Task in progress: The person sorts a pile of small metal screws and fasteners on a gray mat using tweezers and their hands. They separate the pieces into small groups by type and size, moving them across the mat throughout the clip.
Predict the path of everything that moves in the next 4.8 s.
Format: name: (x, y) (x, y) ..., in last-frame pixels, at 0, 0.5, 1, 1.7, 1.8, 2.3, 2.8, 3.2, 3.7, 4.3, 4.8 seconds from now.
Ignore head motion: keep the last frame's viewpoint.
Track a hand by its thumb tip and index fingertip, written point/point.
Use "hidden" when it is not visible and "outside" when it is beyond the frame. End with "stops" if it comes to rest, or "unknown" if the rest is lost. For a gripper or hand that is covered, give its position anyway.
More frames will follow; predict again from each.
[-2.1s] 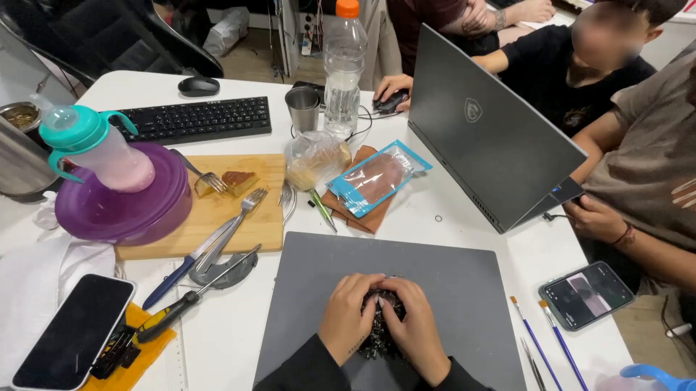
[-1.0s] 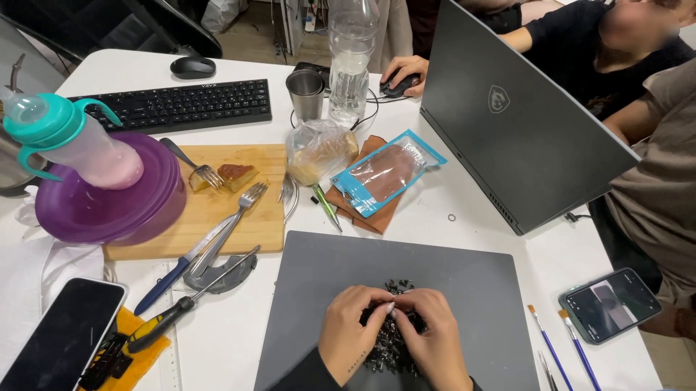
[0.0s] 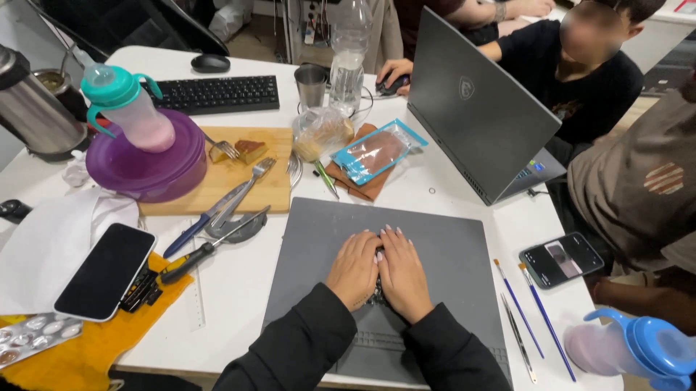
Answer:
pile of small screws and fasteners: (377, 285) (384, 280) (400, 275) (387, 276) (387, 276) (387, 276) (371, 255) (371, 265) (375, 264) (373, 261) (377, 255)
round silver disc: hidden (382, 255) (385, 254) (387, 251) (387, 251) (389, 248) (389, 248) (389, 248) (389, 248) (398, 234) (402, 235)
left hand: (374, 257)/(382, 242) (376, 263)/(378, 233) (381, 253)/(377, 223) (360, 259)/(367, 224) (349, 262)/(367, 225) (303, 256)/(342, 226) (380, 269)/(376, 239) (369, 275)/(363, 244) (353, 293)/(344, 253) (366, 265)/(370, 241) (378, 284)/(382, 252)
right hand: (381, 255)/(382, 234) (380, 257)/(384, 234) (397, 247)/(402, 221) (408, 272)/(395, 235) (418, 270)/(393, 236) (467, 272)/(432, 240) (369, 263)/(369, 237) (377, 274)/(386, 243) (404, 302)/(417, 263) (391, 278)/(385, 252) (392, 281)/(388, 252)

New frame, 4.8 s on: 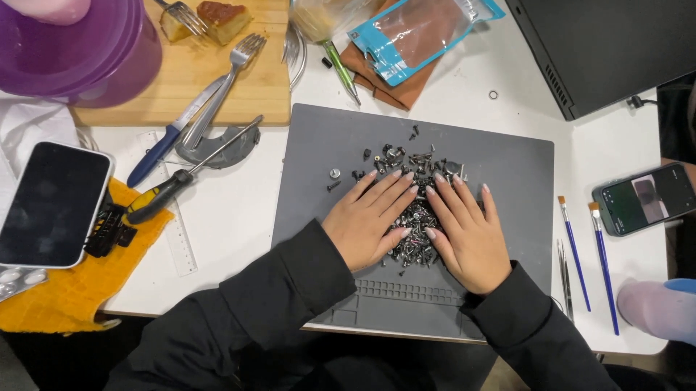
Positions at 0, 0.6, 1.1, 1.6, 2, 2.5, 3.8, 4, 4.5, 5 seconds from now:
metal tweezers: (564, 279) (563, 272) (562, 266) (566, 263) (557, 228) (538, 176) (528, 183) stops
left hand: (409, 231)/(417, 190) (425, 255)/(434, 201) (426, 264)/(433, 196) (447, 280)/(463, 225) (413, 185)/(416, 175) (353, 172)/(356, 154) (405, 175)/(419, 169) (401, 157)/(416, 151) (320, 134)/(333, 122) (321, 135)/(321, 123)
right hand: (428, 228)/(425, 190) (495, 225)/(487, 208) (565, 281)/(579, 280) (565, 284)/(579, 284) (578, 205)/(601, 154) (522, 167)/(526, 141) (527, 151)/(505, 144) (524, 151)/(502, 145) stops

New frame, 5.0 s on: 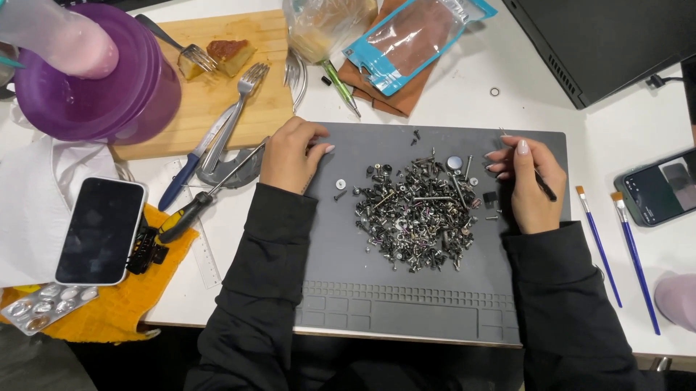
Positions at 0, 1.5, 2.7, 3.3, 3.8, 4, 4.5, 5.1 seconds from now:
large dark bolt: hidden hidden (271, 118) hidden hidden hidden (324, 148) (324, 148)
left hand: (326, 146)/(325, 134) (369, 151)/(379, 147) (272, 127)/(266, 124) (335, 140)/(333, 132) (341, 145)/(340, 130) (358, 150)/(361, 139) (449, 169)/(462, 160) (404, 123)/(407, 118)
right hand: (522, 143)/(503, 140) (512, 145)/(499, 145) (508, 146)/(495, 147) (507, 148)/(494, 149) (511, 147)/(495, 148) (513, 145)/(496, 144) (531, 145)/(507, 142) (530, 143)/(506, 143)

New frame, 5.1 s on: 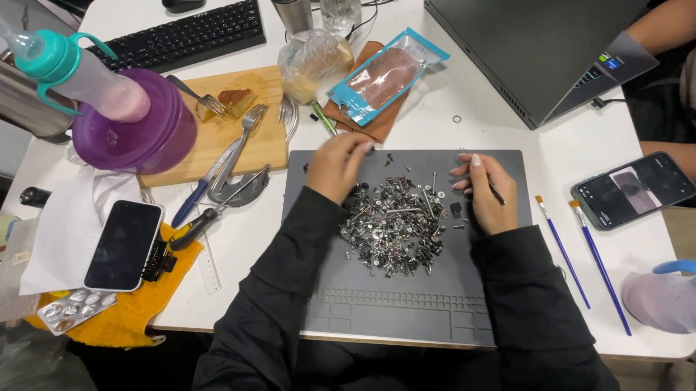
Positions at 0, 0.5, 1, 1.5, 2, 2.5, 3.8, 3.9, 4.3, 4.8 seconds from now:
metal tweezers: (488, 184) (481, 187) (490, 199) (483, 198) (479, 194) (468, 188) (431, 209) (426, 211) (436, 208) (450, 199)
small black square piece: (456, 209) (456, 209) (456, 209) (449, 205) (442, 201) (434, 196) hidden hidden (322, 159) (318, 158)
large dark bolt: (321, 164) (321, 164) (321, 164) (320, 166) (314, 173) hidden hidden hidden (296, 221) (296, 221)
left hand: (369, 145)/(373, 142) (310, 152)/(309, 154) (324, 179)/(311, 153) (319, 175)/(313, 162) (321, 179)/(312, 172) (309, 213)/(295, 215) (361, 211)/(341, 206) (387, 228)/(372, 207) (332, 167)/(319, 154) (327, 170)/(316, 153)
right hand: (476, 158)/(460, 160) (468, 156)/(450, 167) (451, 189)/(471, 191) (455, 199)/(467, 197) (454, 192)/(467, 194) (438, 192)/(452, 192) (396, 217)/(407, 204) (392, 221)/(403, 208) (403, 205)/(408, 203) (420, 196)/(425, 194)

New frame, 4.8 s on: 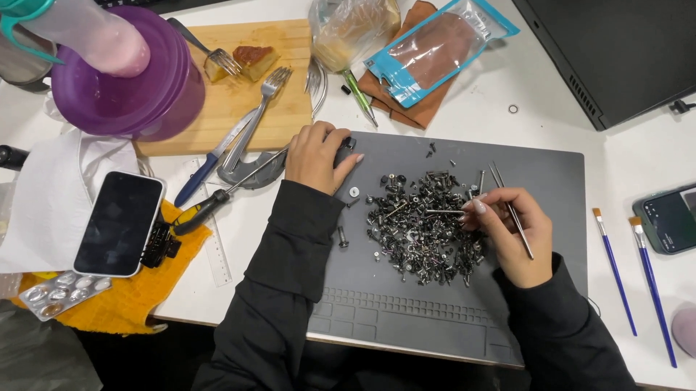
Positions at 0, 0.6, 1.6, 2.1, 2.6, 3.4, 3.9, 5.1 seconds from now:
metal tweezers: (512, 212) (520, 202) (537, 195) (534, 204) stops
flat silver washer: (353, 191) (353, 191) hidden hidden hidden (413, 260) hidden (344, 145)
left hand: (358, 157)/(346, 135) (367, 167)/(362, 165) (390, 216)/(402, 207) (409, 247)/(414, 230) (414, 244)/(406, 236) (414, 275)/(407, 255) (364, 162)/(353, 164) (344, 151)/(338, 144)
right hand: (476, 204)/(480, 201) (541, 193)/(500, 180) (559, 187)/(527, 175) (518, 188)/(519, 178) (518, 187)/(517, 179) stops

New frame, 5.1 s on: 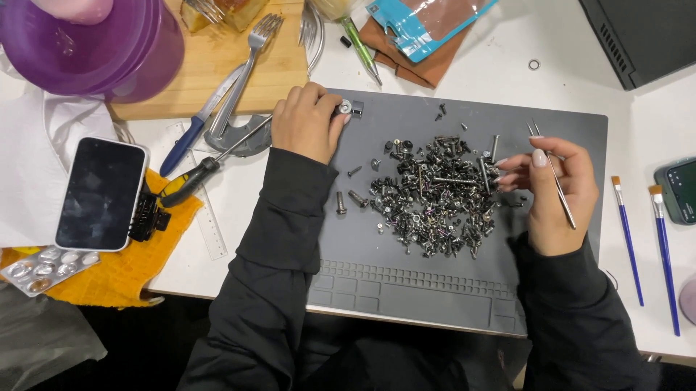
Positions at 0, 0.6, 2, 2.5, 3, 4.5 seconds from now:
metal tweezers: (552, 176) (549, 178) (547, 179) (549, 179) (548, 180) (525, 192)
left hand: (344, 114)/(337, 105) (402, 164)/(404, 142) (372, 177)/(370, 175) (379, 195)/(373, 193) (371, 206)/(374, 197) (428, 202)/(436, 193)
right hand: (539, 155)/(534, 146) (535, 157)/(531, 148) (531, 157)/(527, 150) (533, 156)/(527, 149) (537, 157)/(529, 146) (493, 177)/(483, 171)

